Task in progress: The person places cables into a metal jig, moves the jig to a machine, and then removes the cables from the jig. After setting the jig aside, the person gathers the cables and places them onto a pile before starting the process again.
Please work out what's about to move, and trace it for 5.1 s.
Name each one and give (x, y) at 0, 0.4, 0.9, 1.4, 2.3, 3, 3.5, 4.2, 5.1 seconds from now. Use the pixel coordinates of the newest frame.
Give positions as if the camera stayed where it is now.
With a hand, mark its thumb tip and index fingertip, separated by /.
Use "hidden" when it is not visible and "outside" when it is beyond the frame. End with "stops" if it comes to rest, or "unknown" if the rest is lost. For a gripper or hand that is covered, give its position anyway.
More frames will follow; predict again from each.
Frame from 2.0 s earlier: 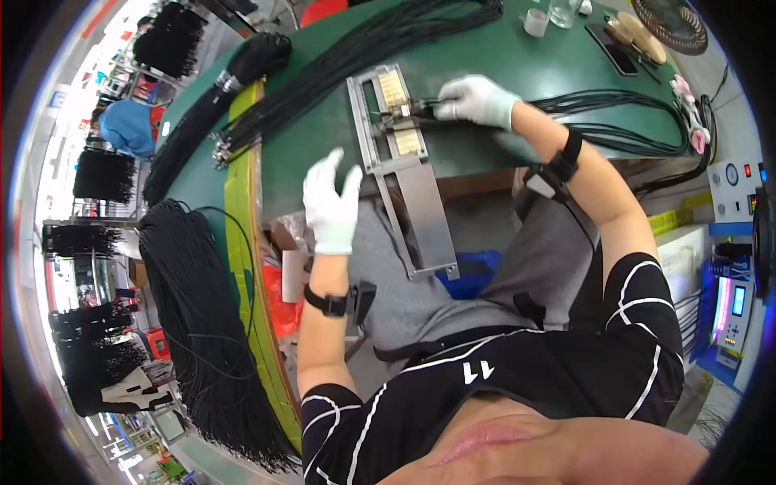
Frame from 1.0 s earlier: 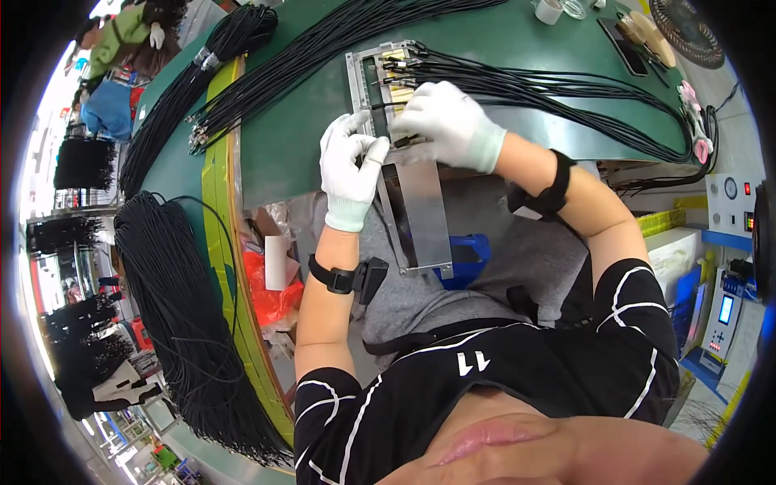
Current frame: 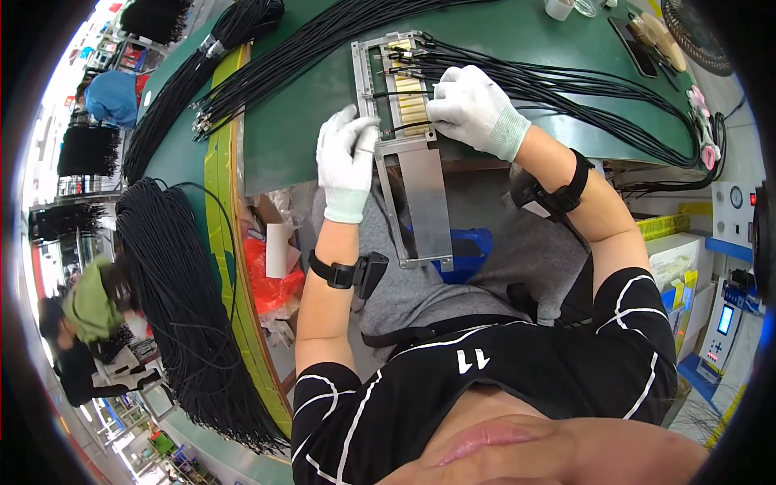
left hand: (375, 133)/(372, 120) (414, 144)/(405, 129) (387, 134)/(379, 133) (378, 133)/(377, 135) (369, 125)/(365, 117) (382, 112)/(372, 112) (391, 120)/(385, 126) (350, 113)/(353, 113) (423, 130)/(416, 112)
right hand: (437, 121)/(441, 116) (437, 98)/(442, 87) (407, 140)/(408, 121) (405, 138)/(405, 126) (430, 109)/(434, 104) (430, 99)/(431, 89) (410, 127)/(411, 114) (433, 104)/(432, 96) (454, 68)/(460, 59)

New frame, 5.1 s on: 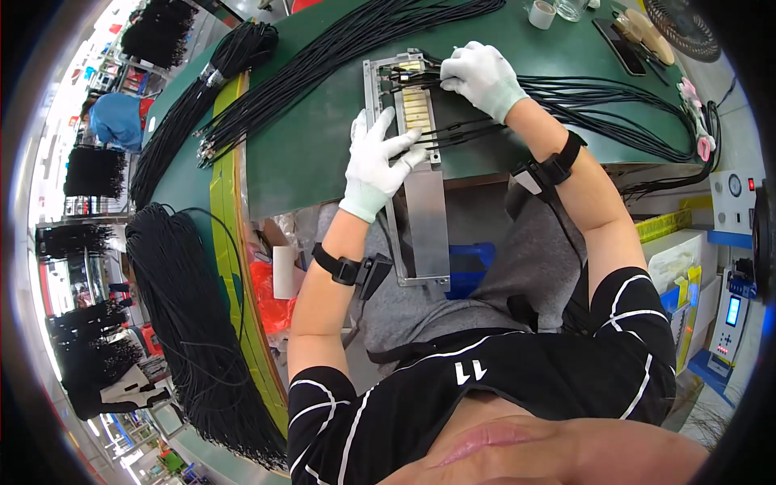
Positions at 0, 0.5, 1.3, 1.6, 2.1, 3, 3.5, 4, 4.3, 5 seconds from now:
left hand: (417, 151)/(409, 134) (392, 131)/(386, 133) (363, 128)/(368, 126) (360, 127)/(366, 124) (359, 127)/(367, 125) (401, 128)/(391, 126) (359, 120)/(356, 120) (399, 126)/(395, 111) (412, 136)/(410, 119) (381, 117)/(377, 122)
right hand: (443, 88)/(448, 78) (418, 127)/(422, 115) (441, 118)/(447, 113) (439, 117)/(445, 113) (437, 121)/(441, 116) (416, 130)/(416, 115) (435, 110)/(439, 107) (432, 115)/(438, 109) (435, 79)/(441, 69) (425, 110)/(427, 100)

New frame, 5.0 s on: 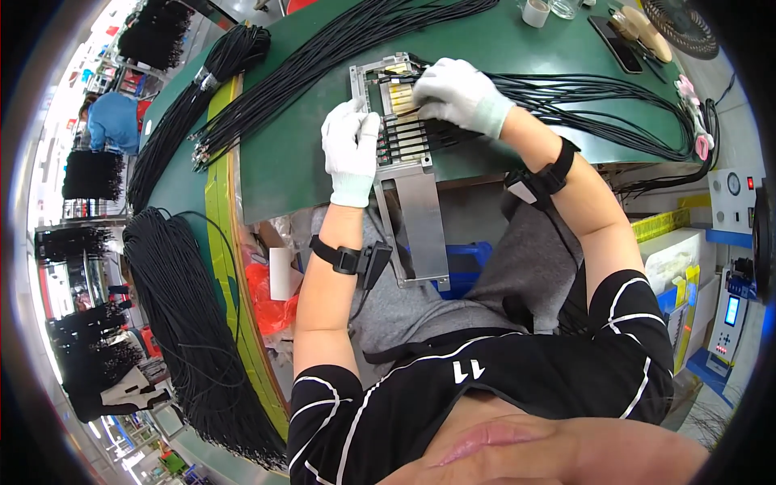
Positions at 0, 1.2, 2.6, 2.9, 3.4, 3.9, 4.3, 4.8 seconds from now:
metal jig: (400, 167) (400, 167) (400, 167) (400, 167) (400, 167) (400, 167) (399, 172) (407, 183)
left hand: (376, 120)/(372, 125) (353, 121)/(358, 118) (378, 115)/(371, 115) (356, 113)/(359, 118) (349, 114)/(348, 113) (387, 120)/(384, 109) (402, 135)/(400, 121) (400, 134)/(399, 123)
right hand: (420, 112)/(422, 102) (421, 110)/(427, 105) (394, 116)/(395, 103) (418, 98)/(420, 88) (418, 101)/(422, 98) (416, 101)/(419, 96) (436, 76)/(441, 67) (439, 82)/(438, 71)

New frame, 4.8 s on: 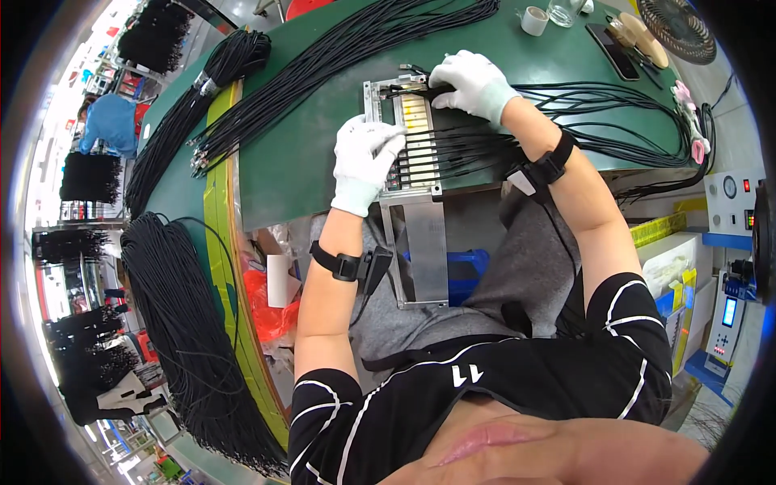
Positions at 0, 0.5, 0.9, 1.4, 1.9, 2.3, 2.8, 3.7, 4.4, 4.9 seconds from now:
looped bunch of black cables: (563, 115) (558, 116) (557, 117) (559, 117) (561, 118) (554, 115) (545, 125) (554, 128) (557, 126) (561, 126)
left hand: (401, 143)/(400, 132) (367, 121)/(366, 119) (365, 124)/(359, 123) (373, 127)/(371, 123) (412, 145)/(408, 126) (398, 129)/(389, 123) (402, 128)/(394, 126) (376, 126)/(369, 123) (364, 126)/(365, 124) (410, 142)/(406, 124)
right hand: (439, 91)/(439, 80) (422, 120)/(422, 105) (428, 116)/(429, 108) (436, 122)/(440, 116) (436, 113)/(440, 106) (417, 122)/(415, 112) (432, 116)/(421, 108) (432, 128)/(432, 122) (437, 114)/(437, 110) (438, 107)/(441, 100)

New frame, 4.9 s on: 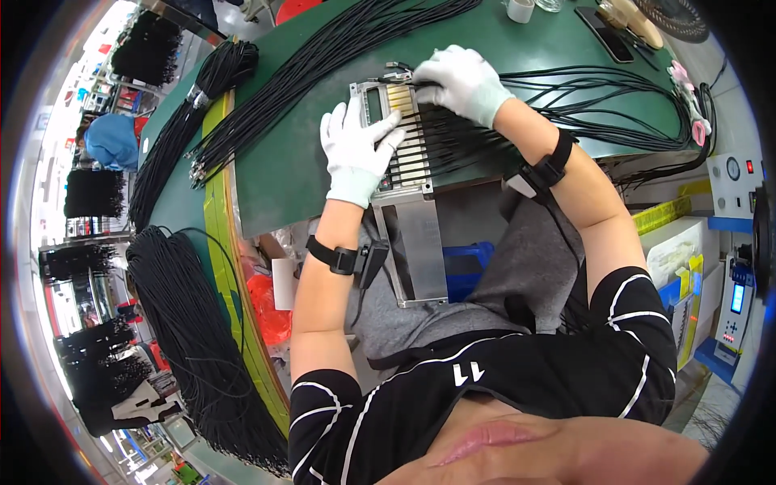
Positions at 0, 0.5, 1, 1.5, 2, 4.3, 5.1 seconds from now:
left hand: (399, 134)/(395, 116) (383, 121)/(382, 110) (374, 116)/(369, 118) (354, 114)/(352, 112) (396, 123)/(391, 105) (352, 108)/(353, 107) (366, 103)/(362, 101)
right hand: (426, 95)/(429, 88) (422, 81)/(425, 73) (401, 115)/(401, 103) (414, 103)/(418, 100) (412, 102)/(416, 100) (420, 88)/(423, 83) (420, 85)/(425, 76)

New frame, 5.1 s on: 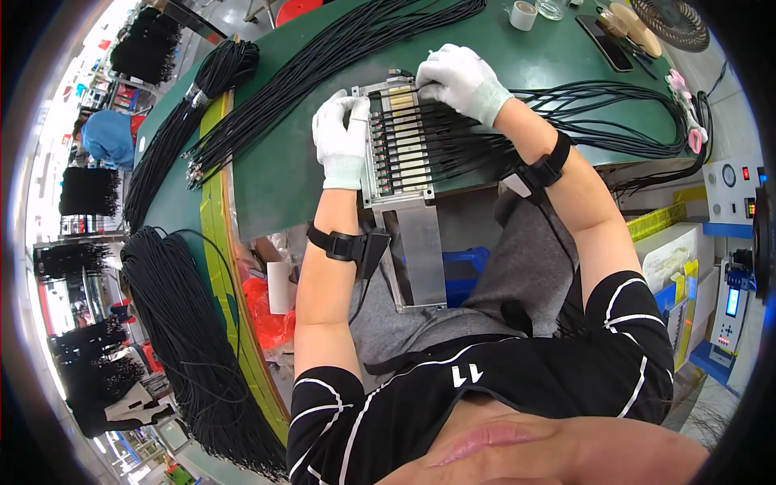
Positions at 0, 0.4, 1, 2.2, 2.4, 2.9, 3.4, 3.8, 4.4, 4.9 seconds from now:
left hand: (368, 106)/(363, 104) (360, 106)/(362, 109) (350, 105)/(351, 104) (381, 109)/(376, 98) (380, 104)/(378, 100) (352, 102)/(351, 100) (380, 104)/(377, 90) (397, 118)/(390, 97) (360, 98)/(358, 97) (354, 107)/(346, 106)
right hand: (423, 90)/(428, 81) (415, 99)/(417, 87) (428, 91)/(430, 88) (416, 82)/(419, 71) (393, 103)/(396, 91) (423, 83)/(422, 79) (420, 85)/(422, 81) (434, 74)/(437, 69) (410, 94)/(397, 79) (399, 99)/(401, 91)

